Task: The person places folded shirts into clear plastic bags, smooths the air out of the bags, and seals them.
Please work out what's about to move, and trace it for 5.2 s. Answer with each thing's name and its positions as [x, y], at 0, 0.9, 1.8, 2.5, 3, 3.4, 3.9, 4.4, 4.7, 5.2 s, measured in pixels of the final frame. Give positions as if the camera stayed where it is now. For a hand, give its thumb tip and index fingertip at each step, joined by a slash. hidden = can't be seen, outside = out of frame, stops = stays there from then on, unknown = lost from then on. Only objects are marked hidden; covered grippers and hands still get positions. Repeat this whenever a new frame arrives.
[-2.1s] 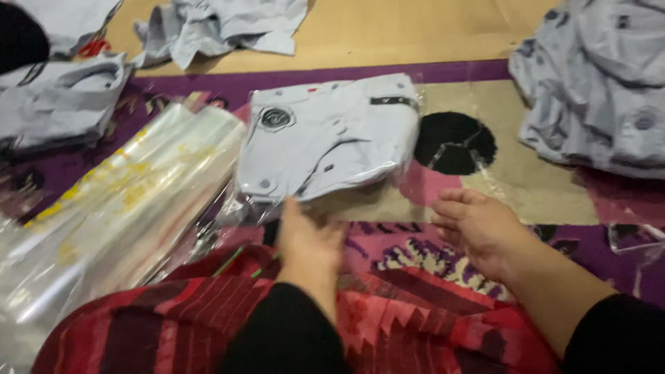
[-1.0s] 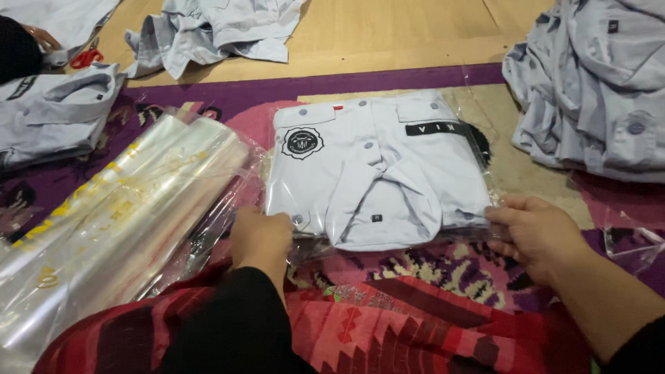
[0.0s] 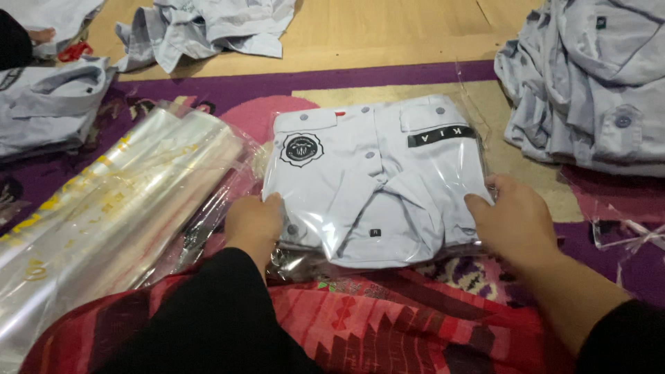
bagged light blue shirt with KIA tag: [376, 181] [374, 184] [324, 171] outside outside stops
left hand: [274, 195]/[269, 214] [262, 188]/[254, 213] [166, 182]/[182, 206] unknown
right hand: [472, 197]/[485, 189] [479, 200]/[489, 215] [445, 162]/[446, 169] outside [13, 356]/[55, 288] [120, 239]/[139, 231] [165, 220]/[154, 212] [175, 210]/[176, 205] [159, 227]/[157, 214] [179, 220]/[178, 222]

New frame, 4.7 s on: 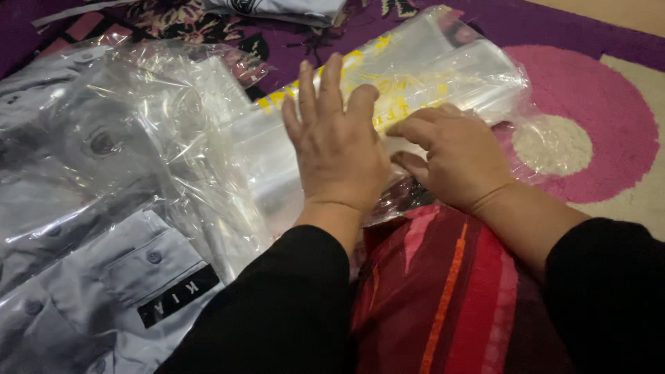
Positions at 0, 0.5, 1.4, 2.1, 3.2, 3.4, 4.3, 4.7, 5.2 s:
clear plastic bag: hidden hidden hidden [392, 129] [448, 123] [491, 131] outside outside outside
left hand: [366, 129]/[376, 99] [416, 154]/[415, 142] [381, 174]/[376, 152] [372, 164]/[364, 151] [385, 194]/[397, 133] [380, 192]/[375, 124] [585, 195]/[546, 149] [652, 161]/[633, 171] [645, 223]/[634, 225]
right hand: [395, 156]/[396, 141] [408, 155]/[405, 156] [395, 147]/[392, 142] [381, 157]/[384, 149] [409, 148]/[405, 142] [460, 147]/[456, 128] outside outside outside

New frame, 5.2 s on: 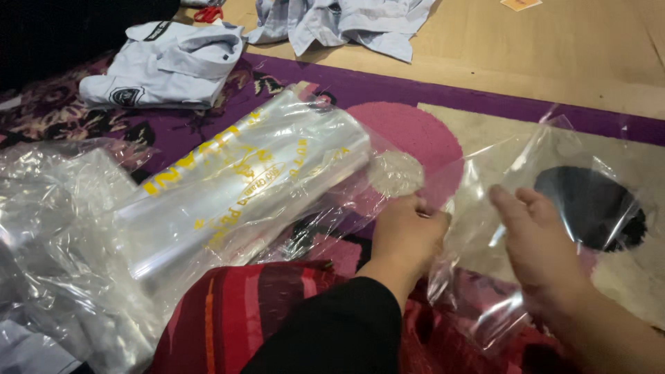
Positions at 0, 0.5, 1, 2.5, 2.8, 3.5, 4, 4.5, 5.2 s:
clear plastic bag: [525, 223] [517, 220] [520, 205] [560, 218] [550, 224] [557, 218] [530, 201] [519, 198] [512, 202]
left hand: [445, 217]/[443, 220] [429, 218]/[436, 218] [375, 224]/[375, 206] [388, 189]/[409, 209] [443, 204]/[413, 186] [441, 263]/[422, 197] [453, 232]/[435, 187] [466, 257]/[446, 205] [473, 260]/[459, 200]
right hand: [496, 187]/[519, 191] [480, 231]/[477, 226] [589, 255]/[587, 267] [630, 296]/[644, 297] [621, 299]/[632, 294] [587, 276]/[584, 240] [523, 269]/[532, 226] [503, 246]/[514, 250] [534, 222]/[551, 188]

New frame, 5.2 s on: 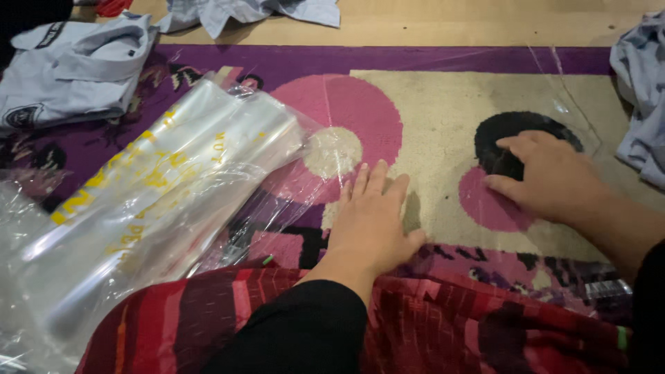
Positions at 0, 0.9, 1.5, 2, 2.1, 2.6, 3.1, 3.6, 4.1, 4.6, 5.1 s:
folded light blue shirt with NUYY tag: [644, 93] [644, 93] [644, 93] outside outside outside outside outside [545, 176] [513, 189] [517, 187]
left hand: [423, 235]/[403, 174] [429, 225]/[418, 200] outside outside outside outside outside outside [433, 133]/[425, 135] [430, 170]/[428, 181] [465, 149]/[450, 147]
right hand: [483, 183]/[498, 145] [532, 216]/[555, 174] outside outside outside outside outside outside outside [612, 206]/[664, 175] [567, 201]/[590, 150]

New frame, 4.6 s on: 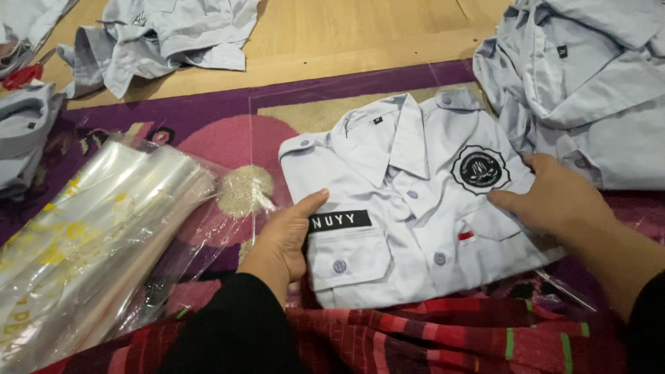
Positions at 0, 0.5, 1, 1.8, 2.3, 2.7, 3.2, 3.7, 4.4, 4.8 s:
clear plastic bag: [312, 135] [312, 135] [312, 135] [312, 135] [366, 193] [342, 172] [331, 163] [311, 153] [318, 151] [339, 124]
folded light blue shirt with NUYY tag: [410, 197] [409, 196] [411, 202] [418, 230] [499, 191] [519, 204] [526, 196] [494, 218] [496, 209] [500, 205]
left hand: [330, 195]/[332, 205] [353, 172]/[349, 170] [380, 198]/[371, 199] [407, 207]/[414, 191] [390, 236]/[361, 195] [393, 224]/[369, 198] [355, 196]/[355, 180] [346, 169]/[354, 185] [357, 172]/[359, 185] [362, 146]/[372, 128]
right hand: [491, 197]/[528, 162] [437, 204]/[453, 155] [364, 265]/[354, 242] [442, 224]/[448, 225] [510, 182]/[535, 193] [531, 190]/[548, 200] [547, 202]/[562, 214] [533, 233]/[527, 226] [523, 211]/[526, 208] [511, 199]/[519, 195]

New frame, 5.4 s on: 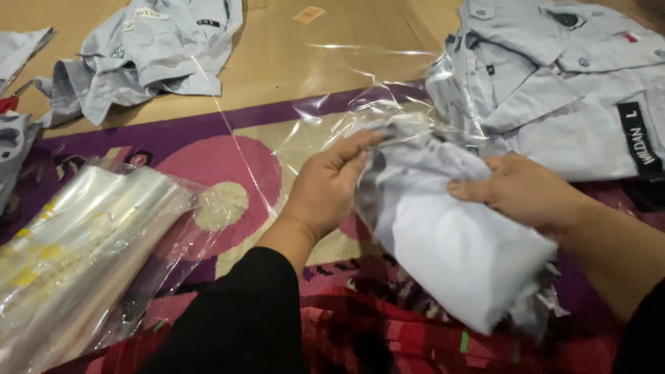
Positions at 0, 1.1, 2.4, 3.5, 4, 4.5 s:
clear plastic bag: [327, 130] [343, 111] [339, 156] [365, 166] [375, 176] [374, 175]
folded light blue shirt with NUYY tag: [452, 223] [393, 220] [379, 219] [380, 216] [395, 217] [392, 216]
left hand: [364, 160]/[384, 139] [304, 128]/[337, 158] [341, 168]/[272, 126] [379, 236]/[347, 206] [325, 220]/[338, 228] [322, 227]/[319, 207]
right hand: [450, 191]/[454, 197] [404, 193]/[404, 183] [372, 205]/[374, 195] [380, 200]/[367, 188] [395, 193]/[390, 183] [394, 194]/[388, 188]

